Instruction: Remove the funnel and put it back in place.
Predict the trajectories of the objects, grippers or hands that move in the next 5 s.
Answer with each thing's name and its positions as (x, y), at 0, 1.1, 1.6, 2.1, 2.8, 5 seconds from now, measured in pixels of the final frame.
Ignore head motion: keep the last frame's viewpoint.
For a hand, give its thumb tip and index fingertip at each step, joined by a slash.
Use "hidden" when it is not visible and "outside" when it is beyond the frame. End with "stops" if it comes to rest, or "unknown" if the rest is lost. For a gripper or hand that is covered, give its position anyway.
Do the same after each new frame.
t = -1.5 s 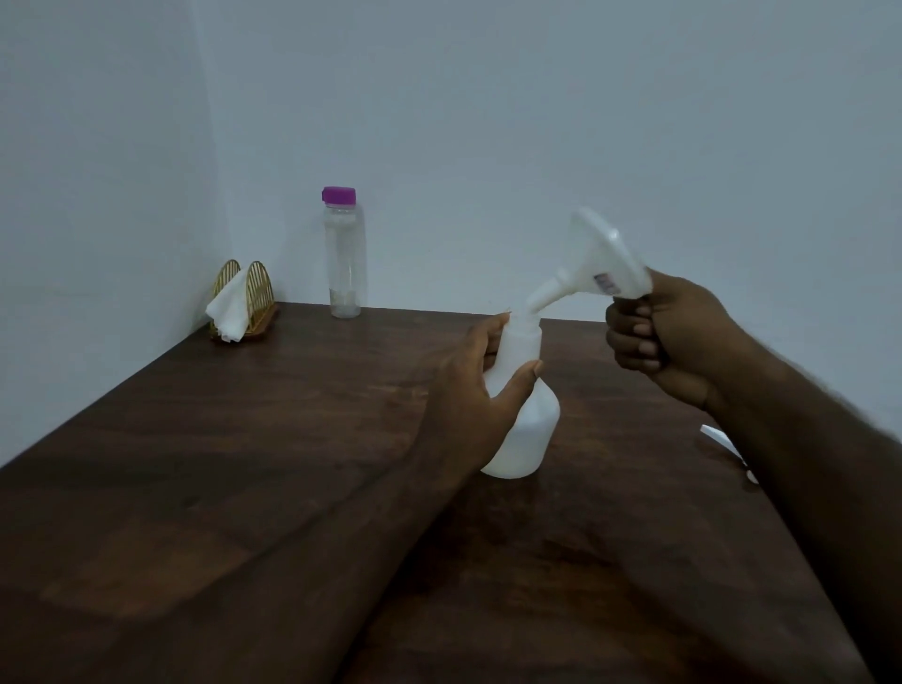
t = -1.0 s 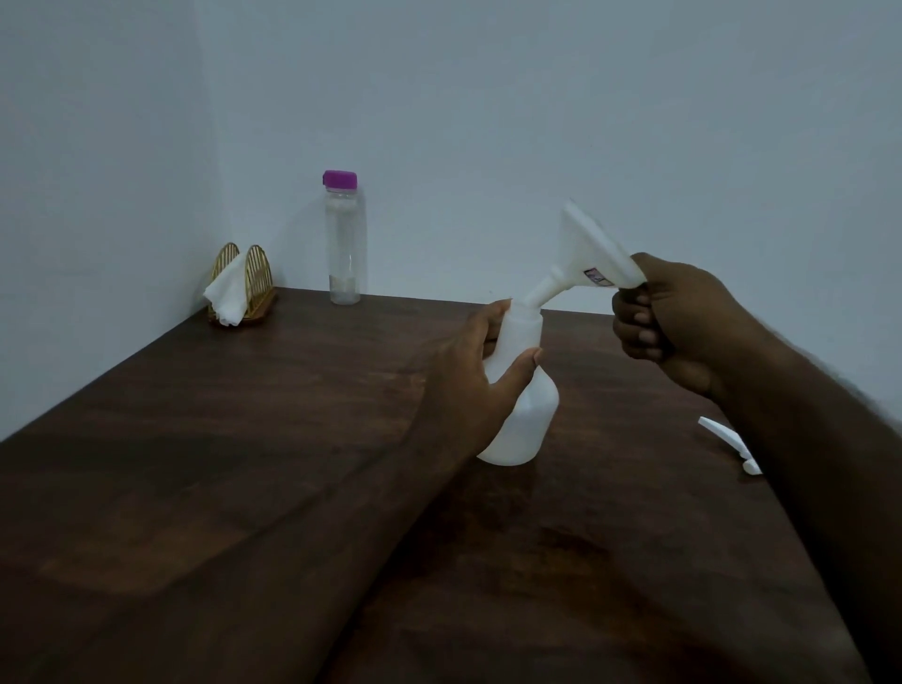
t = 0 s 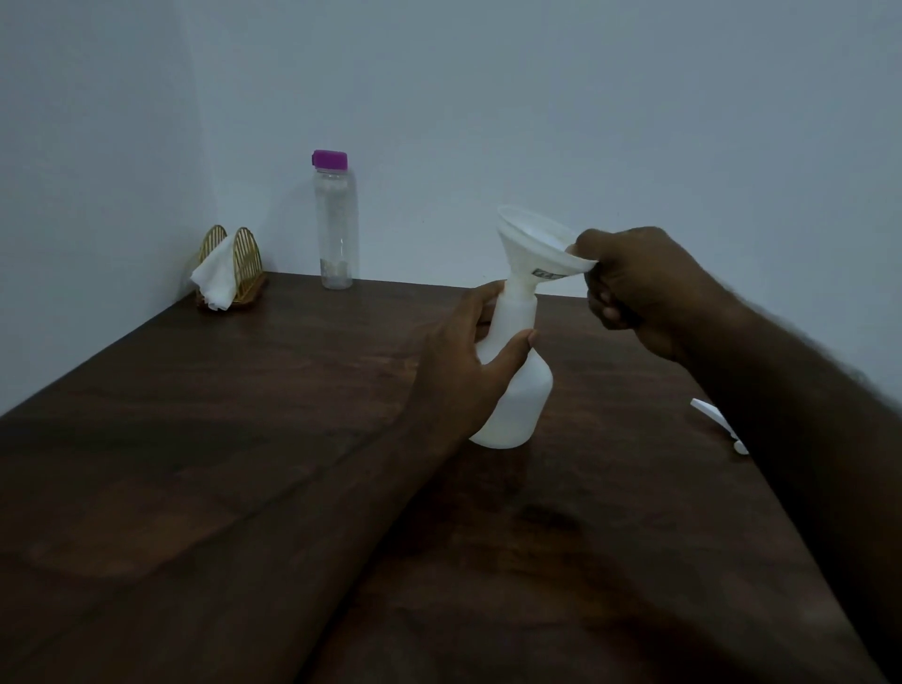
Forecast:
white plastic funnel: (537, 251) (577, 239) (604, 228) (584, 240) (468, 236) (384, 277)
left hand: (531, 331)/(501, 280) (530, 331)/(501, 281) (528, 330)/(496, 277) (530, 330)/(498, 277) (391, 251)/(414, 250) (331, 328)/(297, 279)
right hand: (575, 251)/(596, 268) (604, 264)/(604, 290) (611, 263)/(615, 287) (605, 257)/(601, 287) (499, 190)/(538, 237) (385, 311)/(396, 308)

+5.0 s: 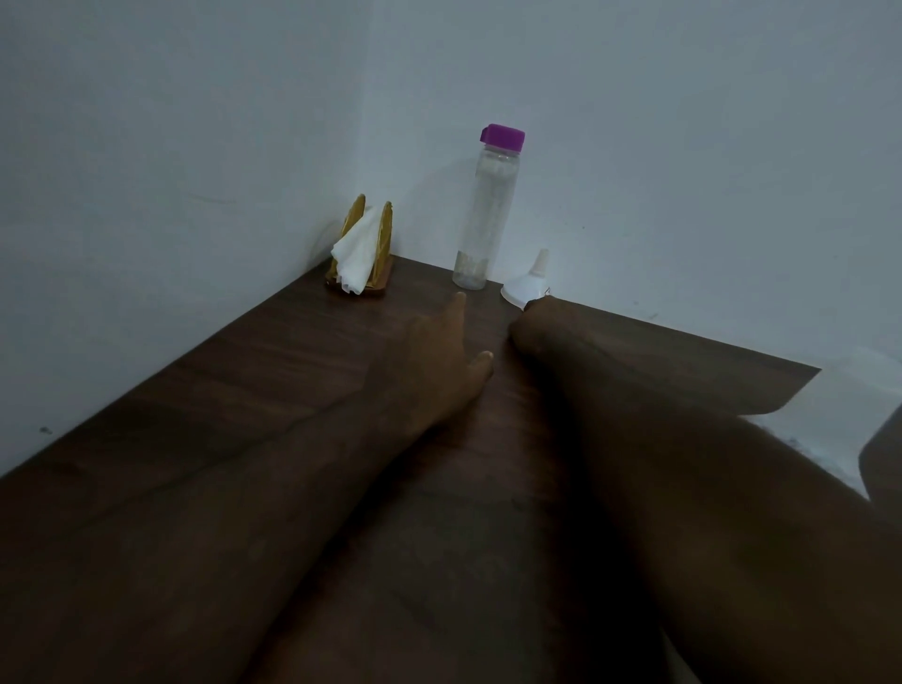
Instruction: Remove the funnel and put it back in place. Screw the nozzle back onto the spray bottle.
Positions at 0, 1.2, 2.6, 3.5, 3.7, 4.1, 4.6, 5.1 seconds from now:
white plastic funnel: (528, 286) (547, 291) stops
translucent white spray bottle: (834, 426) (834, 426) (834, 426) (834, 426) (834, 426) (834, 426) (834, 426) (860, 514)
left hand: (491, 346)/(456, 276) (531, 386)/(519, 380) outside outside outside outside outside/(889, 301) outside/(842, 321)
right hand: (522, 327)/(530, 323) (543, 348)/(548, 356) outside outside outside outside outside outside

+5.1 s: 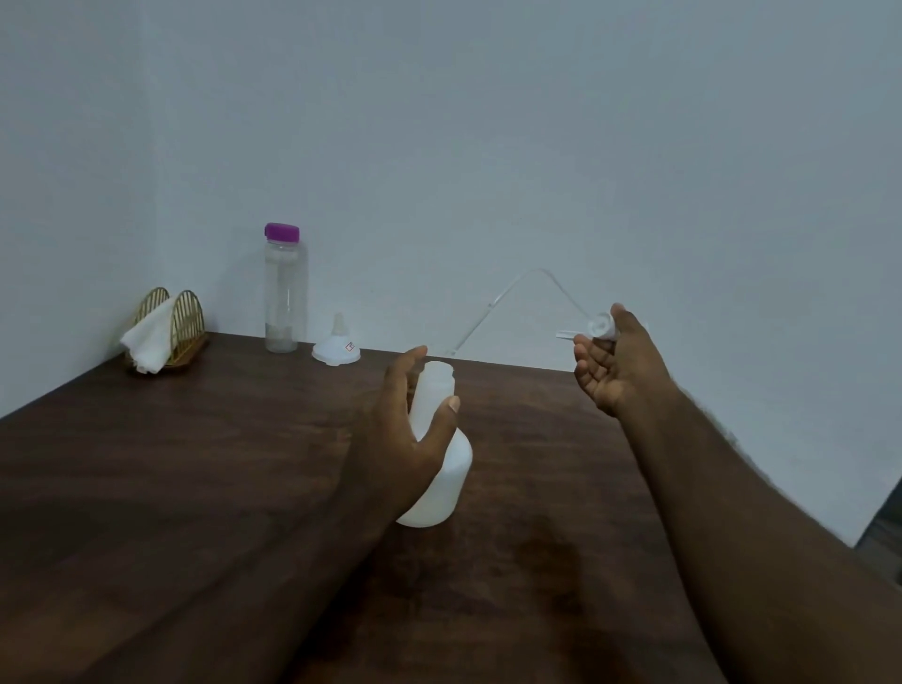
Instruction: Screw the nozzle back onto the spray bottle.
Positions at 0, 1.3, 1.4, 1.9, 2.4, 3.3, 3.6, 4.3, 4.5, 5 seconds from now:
white trigger spray nozzle with tube: (600, 327) (442, 239) (433, 267) (430, 320) (431, 321) (452, 326) (454, 333) (464, 337) (458, 331) (452, 323)
translucent white spray bottle: (433, 458) (435, 456) (436, 456) (436, 454) (435, 456) (448, 452) (451, 452) (459, 451) stops
left hand: (455, 396)/(424, 344) (449, 386)/(424, 352) (450, 385)/(425, 350) (454, 387)/(416, 350) (454, 394)/(404, 345) (433, 386)/(408, 365) (385, 403)/(412, 403) (477, 440)/(449, 397) (489, 454)/(458, 405) (486, 450)/(442, 388)
right hand: (608, 305)/(582, 333) (451, 273)/(446, 269) (444, 297)/(442, 294) (432, 348)/(450, 364) (419, 338)/(440, 354) (451, 354)/(457, 349) (460, 357)/(450, 366) (472, 358)/(448, 366) (462, 355)/(454, 373) (442, 362)/(450, 358)

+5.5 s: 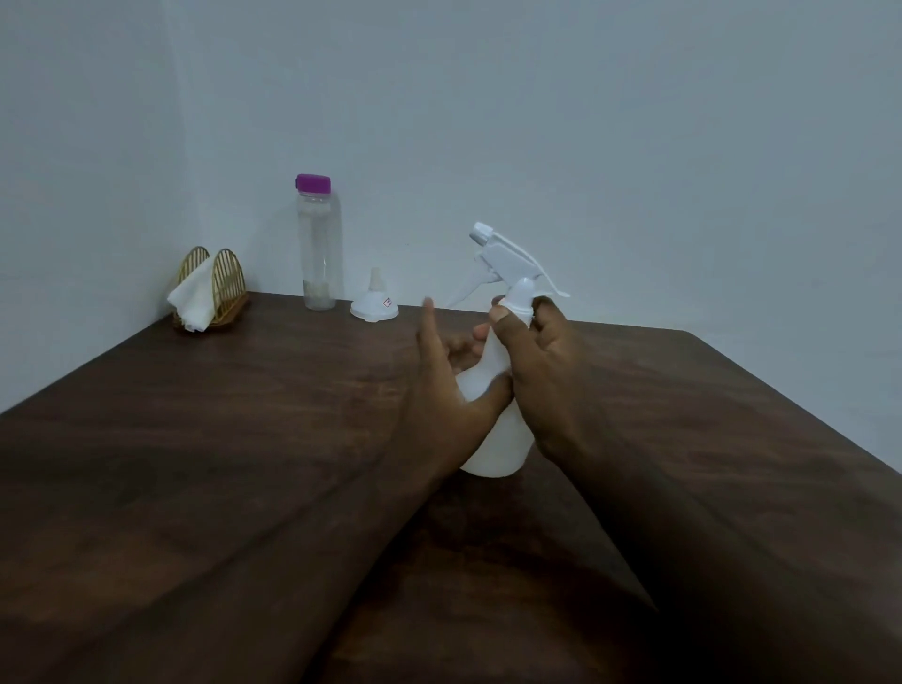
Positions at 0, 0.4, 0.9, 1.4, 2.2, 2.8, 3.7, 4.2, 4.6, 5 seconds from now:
white trigger spray nozzle with tube: (509, 264) (510, 266) (502, 265) (502, 263) (503, 264) (504, 270) (495, 266) (498, 264) (495, 262) (468, 265)
translucent white spray bottle: (498, 408) (497, 417) (496, 417) (496, 415) (496, 418) (494, 420) (495, 405) (497, 401) (491, 398) (468, 415)
left hand: (517, 371)/(429, 294) (528, 357)/(459, 271) (526, 362)/(461, 279) (531, 358)/(460, 276) (538, 407)/(525, 382) (537, 407)/(520, 367) (515, 407)/(483, 377) (522, 436)/(487, 364) (522, 423)/(462, 343) (504, 368)/(410, 285)
right hand: (496, 308)/(492, 309) (491, 317)/(488, 312) (492, 318)/(499, 312) (497, 315)/(478, 312) (507, 319)/(479, 316) (483, 314)/(474, 323) (479, 302)/(479, 327) (483, 306)/(493, 339) (471, 312)/(497, 311) (477, 340)/(477, 303)

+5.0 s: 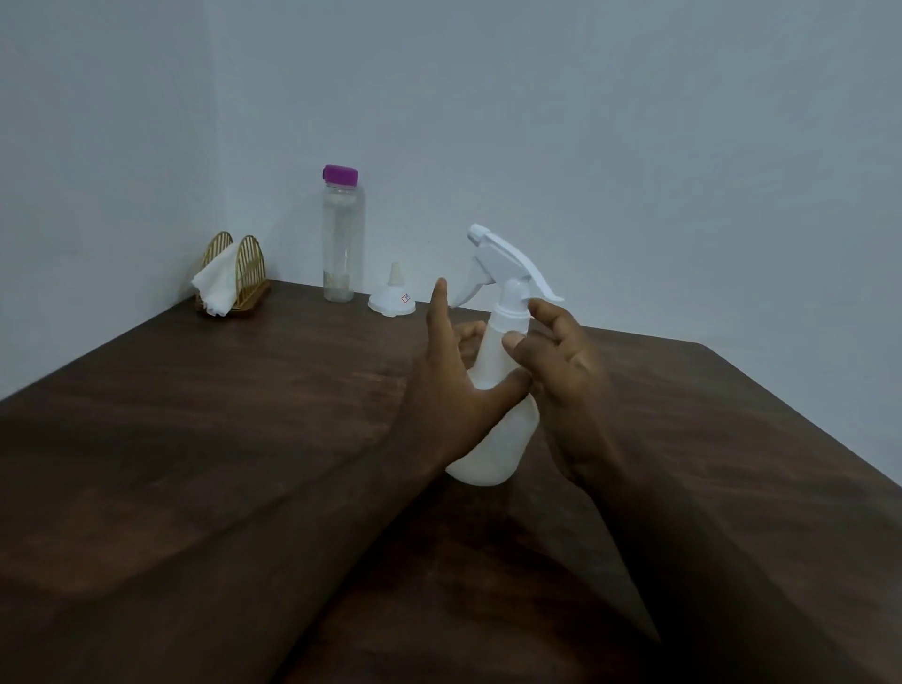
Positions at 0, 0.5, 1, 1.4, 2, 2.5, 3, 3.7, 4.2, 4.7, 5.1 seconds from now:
white trigger spray nozzle with tube: (505, 264) (502, 264) (509, 264) (509, 264) (511, 266) (508, 267) (507, 267) (522, 267) (523, 271) (528, 275) (572, 319)
translucent white spray bottle: (493, 413) (493, 413) (495, 413) (493, 414) (494, 418) (493, 420) (492, 420) (500, 415) (499, 415) (503, 421) (541, 498)
left hand: (532, 369)/(441, 281) (533, 363)/(464, 277) (533, 359)/(468, 280) (535, 359)/(466, 282) (538, 364)/(470, 288) (534, 362)/(467, 289) (527, 357)/(466, 290) (538, 423)/(532, 382) (512, 416)/(503, 362) (516, 443)/(482, 371) (545, 597)/(483, 447)
right hand: (510, 339)/(510, 302) (531, 306)/(512, 309) (503, 319)/(505, 307) (510, 310)/(497, 311) (503, 314)/(496, 307) (489, 314)/(495, 308) (498, 314)/(486, 314) (516, 313)/(482, 311) (505, 303)/(502, 316) (490, 340)/(513, 331) (517, 410)/(540, 405)

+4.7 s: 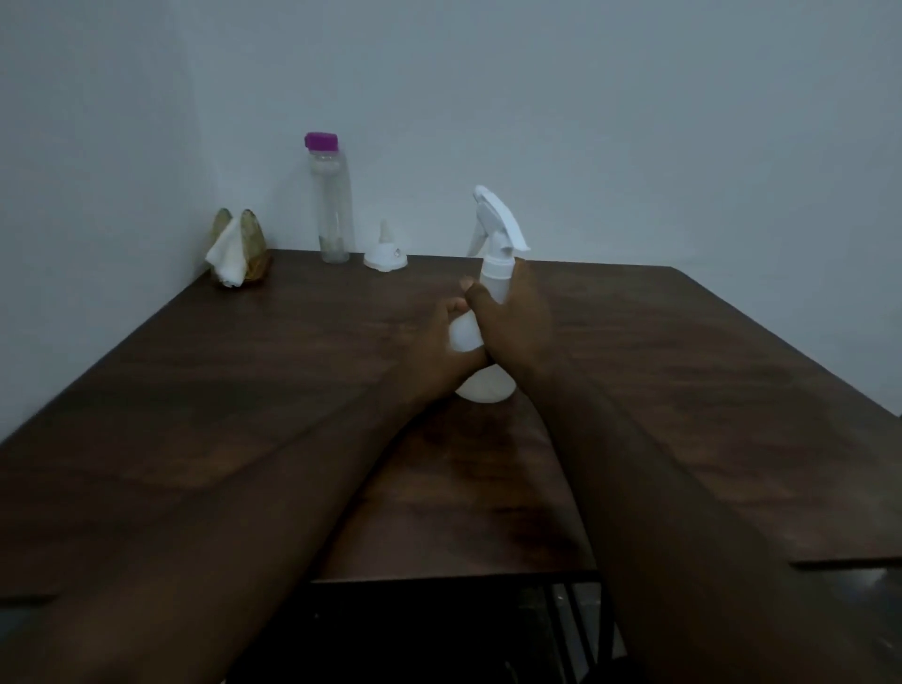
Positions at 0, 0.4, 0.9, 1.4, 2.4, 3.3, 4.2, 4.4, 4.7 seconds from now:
white trigger spray nozzle with tube: (496, 223) (527, 255) (589, 293) (617, 313) (576, 389) (757, 561) (726, 665) outside (763, 679)
translucent white spray bottle: (488, 344) (516, 392) (551, 452) (561, 529) outside outside outside outside outside
left hand: (498, 360)/(468, 307) (523, 456)/(472, 363) (552, 519)/(514, 433) (549, 665)/(525, 524) outside/(556, 656) outside outside outside outside
right hand: (470, 280)/(489, 271) (492, 328)/(510, 325) (533, 387)/(545, 370) (499, 418)/(575, 395) (644, 418)/(611, 368) (633, 630)/(594, 559) outside outside outside

